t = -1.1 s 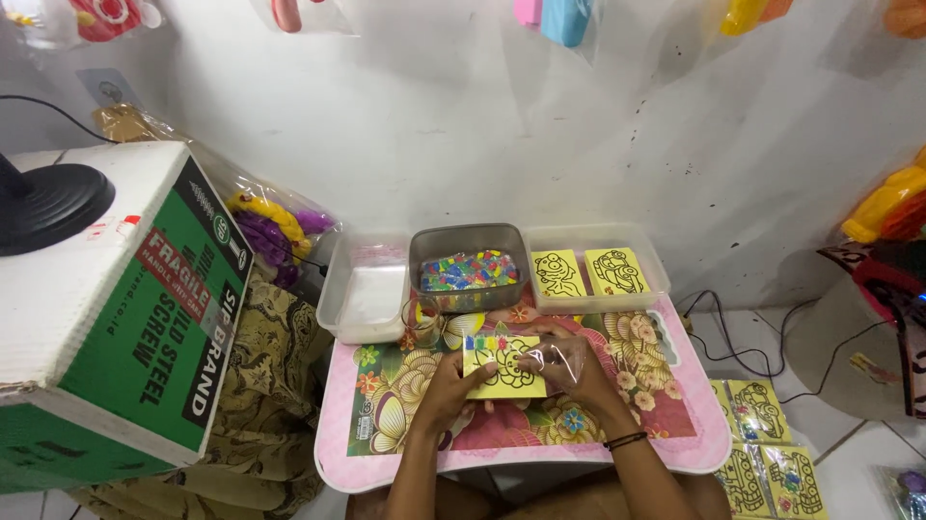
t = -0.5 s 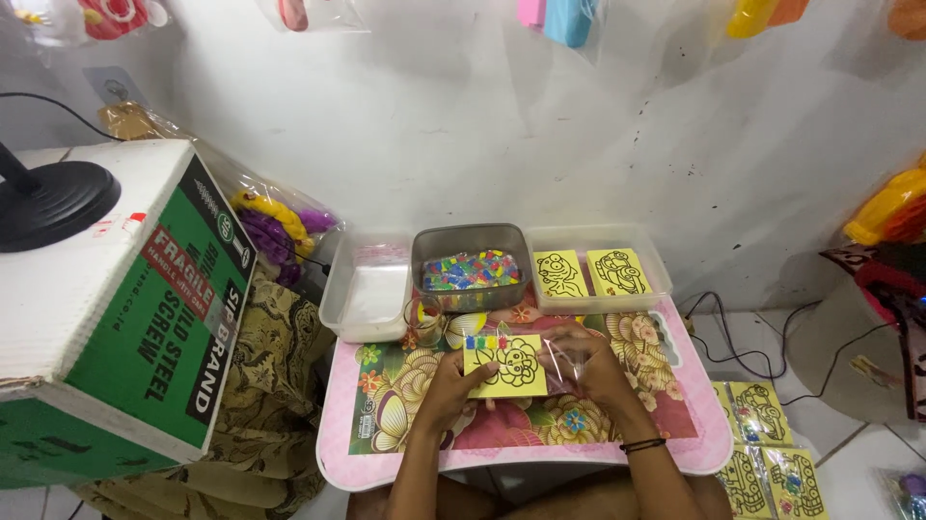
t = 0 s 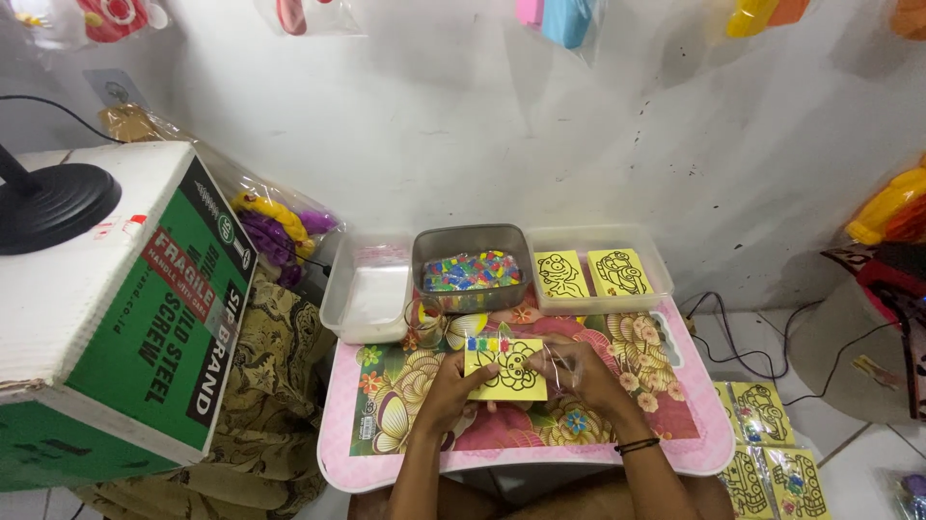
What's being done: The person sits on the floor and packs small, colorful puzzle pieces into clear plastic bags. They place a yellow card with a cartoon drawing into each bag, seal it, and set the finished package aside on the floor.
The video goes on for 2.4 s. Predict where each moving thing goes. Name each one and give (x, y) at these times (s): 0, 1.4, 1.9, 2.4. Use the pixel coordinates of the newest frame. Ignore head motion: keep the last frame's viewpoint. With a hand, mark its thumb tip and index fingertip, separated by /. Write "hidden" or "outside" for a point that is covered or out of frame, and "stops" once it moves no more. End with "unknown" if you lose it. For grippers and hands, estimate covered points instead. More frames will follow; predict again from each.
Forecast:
right hand: (534, 365)/(528, 362) (546, 358)/(564, 315) (523, 372)/(578, 307) (528, 366)/(576, 310)

